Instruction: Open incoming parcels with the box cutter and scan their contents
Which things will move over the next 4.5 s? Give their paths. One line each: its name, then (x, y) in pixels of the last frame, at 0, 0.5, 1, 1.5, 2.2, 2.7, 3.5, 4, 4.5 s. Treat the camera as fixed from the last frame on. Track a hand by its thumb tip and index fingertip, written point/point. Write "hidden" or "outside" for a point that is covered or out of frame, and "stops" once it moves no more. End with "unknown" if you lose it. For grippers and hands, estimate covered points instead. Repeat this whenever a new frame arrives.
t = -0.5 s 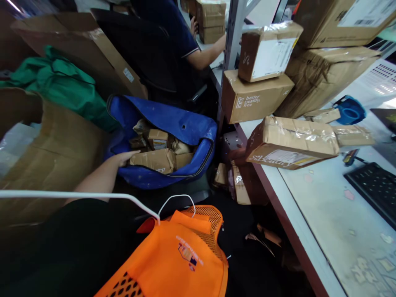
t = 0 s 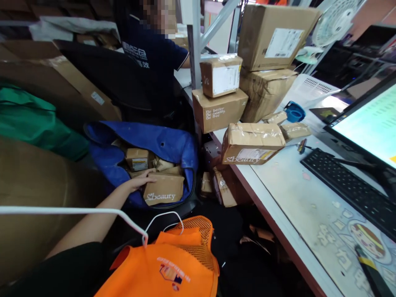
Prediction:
larger brown beauty parcel: (163, 189) (174, 166) (190, 132) (232, 122) (233, 119) stops
taped beauty parcel with label: (252, 144) (252, 144) (247, 145) (252, 157) (312, 202) (299, 185) (315, 191) (316, 181) (313, 168)

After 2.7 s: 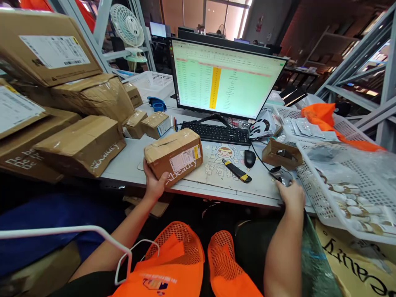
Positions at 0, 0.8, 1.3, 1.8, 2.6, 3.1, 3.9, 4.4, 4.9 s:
taped beauty parcel with label: (174, 157) (173, 156) (172, 149) (161, 143) (162, 145) (162, 144) (153, 149) stops
gray barcode scanner: (283, 177) (243, 189) (280, 183) stops
black and yellow box cutter: (237, 171) (237, 171) (237, 171) (237, 171) (186, 170) (184, 163) (204, 171) (177, 167) (181, 162)
left hand: (167, 171)/(145, 156) (155, 159)/(154, 146) (149, 138)/(152, 138) (169, 155)/(168, 152) (166, 158)/(164, 158) (166, 158)/(165, 159) (123, 139)/(130, 136) (162, 165)/(156, 152) (160, 163)/(156, 153)
right hand: (276, 181)/(288, 182) (231, 193)/(236, 188) (254, 157)/(255, 156) (226, 137)/(231, 138) (188, 177)/(187, 164) (189, 168)/(189, 157) (203, 175)/(204, 165) (181, 172)/(181, 161) (184, 167)/(183, 156)

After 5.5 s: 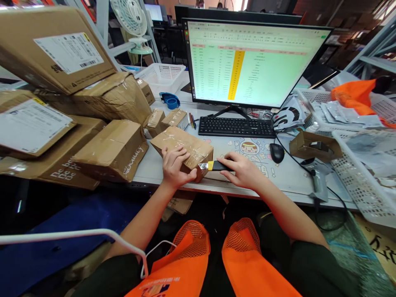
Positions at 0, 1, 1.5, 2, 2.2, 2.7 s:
taped beauty parcel with label: (184, 151) (209, 166) (208, 168) (210, 167) (210, 169) (206, 173)
black and yellow box cutter: (216, 166) (222, 173) (218, 172) (270, 157) (268, 159) (261, 164)
left hand: (195, 167)/(190, 157) (192, 175)/(191, 167) (195, 183)/(193, 174) (205, 162)/(203, 150) (214, 153)/(217, 147) (215, 154)/(214, 148)
right hand: (220, 172)/(216, 160) (230, 178)/(224, 168) (222, 173)/(224, 170) (270, 159)/(271, 156) (238, 154)/(237, 146) (208, 167)/(219, 165)

